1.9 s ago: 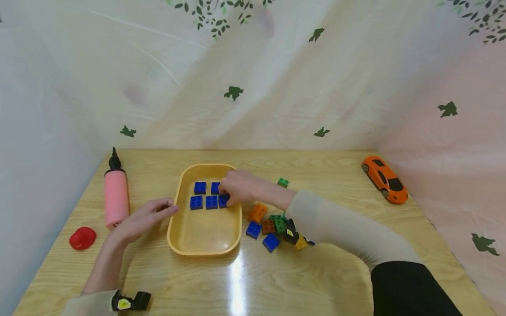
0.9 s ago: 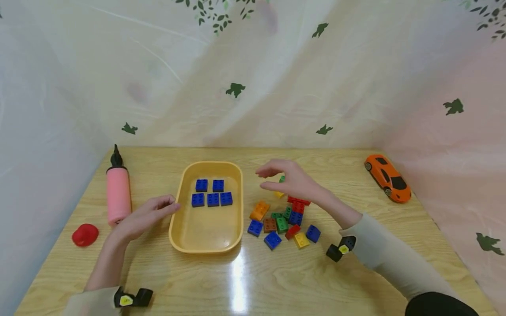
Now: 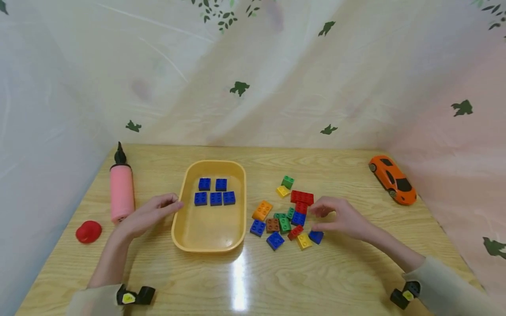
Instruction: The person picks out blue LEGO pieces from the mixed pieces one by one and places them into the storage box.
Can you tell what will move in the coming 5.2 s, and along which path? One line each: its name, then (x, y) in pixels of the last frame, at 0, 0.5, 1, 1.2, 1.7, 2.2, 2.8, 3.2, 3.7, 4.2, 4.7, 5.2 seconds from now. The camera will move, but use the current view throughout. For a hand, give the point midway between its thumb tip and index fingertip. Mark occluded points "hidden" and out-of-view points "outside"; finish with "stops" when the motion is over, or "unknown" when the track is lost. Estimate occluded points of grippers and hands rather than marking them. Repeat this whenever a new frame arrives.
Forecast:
blue square LEGO brick: (316, 236) (316, 233) (317, 226) (317, 215) (288, 193) (250, 185) (211, 196) (202, 208) (199, 213) stops
right hand: (310, 220) (311, 233) (314, 228) (314, 218) (285, 195) (247, 187) (207, 197) (198, 209) (197, 214) (198, 217) (212, 191) (261, 177)

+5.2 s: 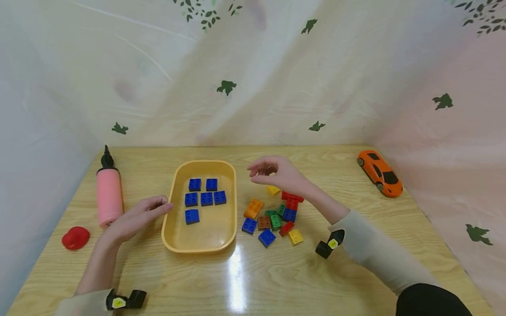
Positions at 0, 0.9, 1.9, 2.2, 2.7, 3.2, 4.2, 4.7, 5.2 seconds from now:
blue square LEGO brick: (289, 215) (289, 215) (289, 215) (289, 215) (292, 211) (287, 189) (217, 191) (207, 207) (205, 215)
right hand: (250, 175) (290, 205) (292, 216) (292, 217) (295, 212) (288, 191) (219, 191) (208, 208) (206, 215)

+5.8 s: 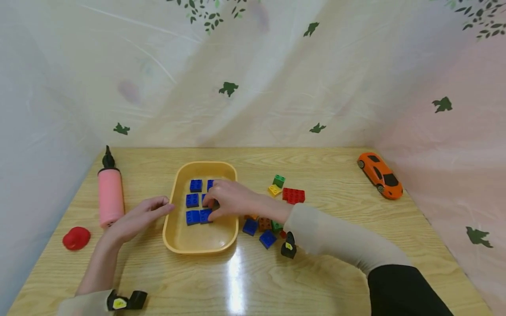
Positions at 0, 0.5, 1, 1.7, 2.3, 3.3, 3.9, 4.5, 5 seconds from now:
blue square LEGO brick: (268, 240) (268, 240) (268, 240) (268, 240) (268, 239) (266, 235) (257, 200) (229, 190) (220, 202)
right hand: (207, 213) (223, 194) (253, 196) (262, 236) (266, 242) (265, 237) (257, 203) (229, 193) (220, 204)

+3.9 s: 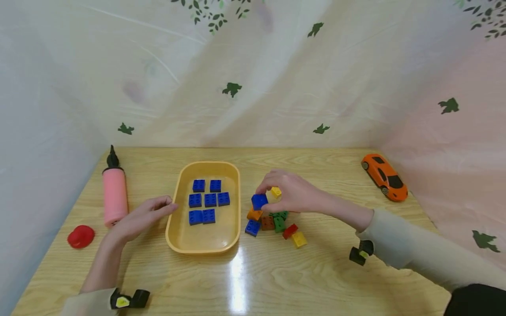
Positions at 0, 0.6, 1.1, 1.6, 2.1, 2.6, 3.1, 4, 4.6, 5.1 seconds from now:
blue square LEGO brick: (259, 201) (232, 191) (223, 202) (222, 212) stops
right hand: (259, 204) (232, 193) (222, 204) (221, 214) (222, 217) (221, 217) (228, 202) (250, 224) (251, 230) (253, 222)

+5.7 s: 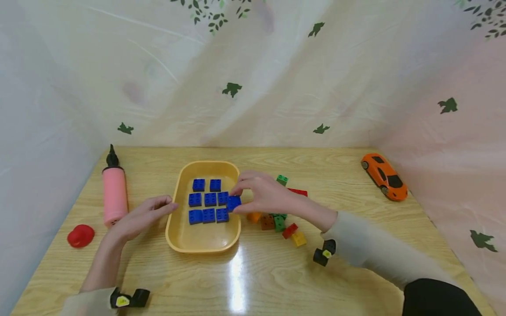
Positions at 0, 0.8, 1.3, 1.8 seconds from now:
blue square LEGO brick: (234, 204) (206, 225) (204, 233) hidden
right hand: (232, 206) (203, 227) (202, 235) unknown

